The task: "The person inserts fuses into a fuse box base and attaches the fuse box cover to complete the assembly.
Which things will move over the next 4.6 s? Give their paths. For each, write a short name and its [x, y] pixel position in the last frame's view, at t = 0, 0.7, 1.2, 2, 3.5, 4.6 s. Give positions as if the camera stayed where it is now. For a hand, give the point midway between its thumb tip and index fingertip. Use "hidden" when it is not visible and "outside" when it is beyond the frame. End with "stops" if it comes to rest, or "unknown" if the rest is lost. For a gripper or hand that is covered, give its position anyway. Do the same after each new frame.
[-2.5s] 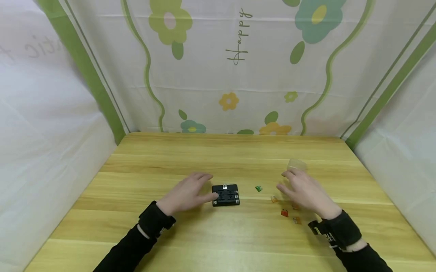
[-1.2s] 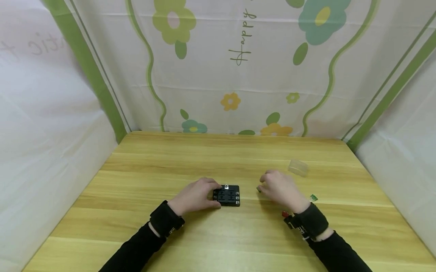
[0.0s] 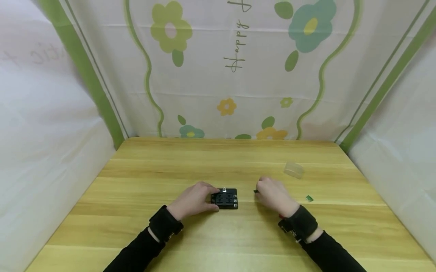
green blade fuse: [256, 191] [255, 191] [253, 188] [250, 183] [228, 191] [227, 192]
right hand: [261, 196] [262, 194] [262, 192] [252, 186] [228, 194] [227, 194]

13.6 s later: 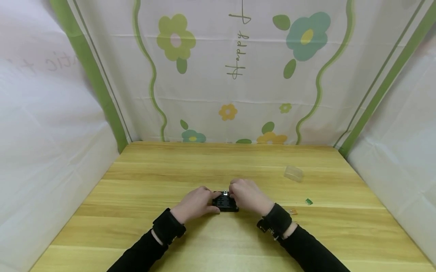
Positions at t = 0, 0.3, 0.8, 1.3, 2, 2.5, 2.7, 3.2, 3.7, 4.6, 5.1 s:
right hand: [231, 198] [231, 199] [231, 198] [232, 197] [234, 196] [241, 194] [253, 193] [280, 184] [301, 183] [313, 196] [310, 202]

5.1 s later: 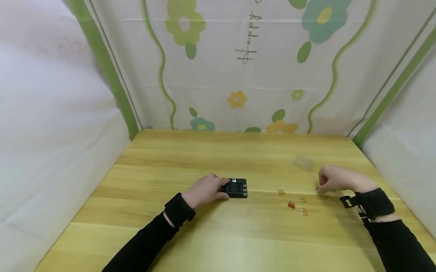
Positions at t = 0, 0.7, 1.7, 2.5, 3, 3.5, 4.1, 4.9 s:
green blade fuse: [317, 189] [317, 191] hidden hidden hidden hidden hidden [310, 178]
right hand: [322, 192] [321, 193] [321, 191] [320, 191] [320, 190] [320, 190] [319, 189] [314, 179]

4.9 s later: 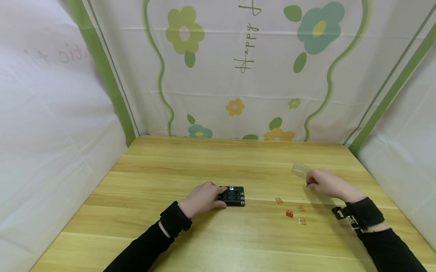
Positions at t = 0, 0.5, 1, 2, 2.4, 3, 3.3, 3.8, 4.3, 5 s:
green blade fuse: [307, 185] [306, 185] [299, 180] [288, 180] [283, 180] [272, 183] [264, 184] [251, 185] [245, 188] [236, 191]
right hand: [312, 187] [309, 185] [302, 182] [290, 183] [285, 183] [272, 186] [264, 187] [252, 188] [246, 189] [236, 195]

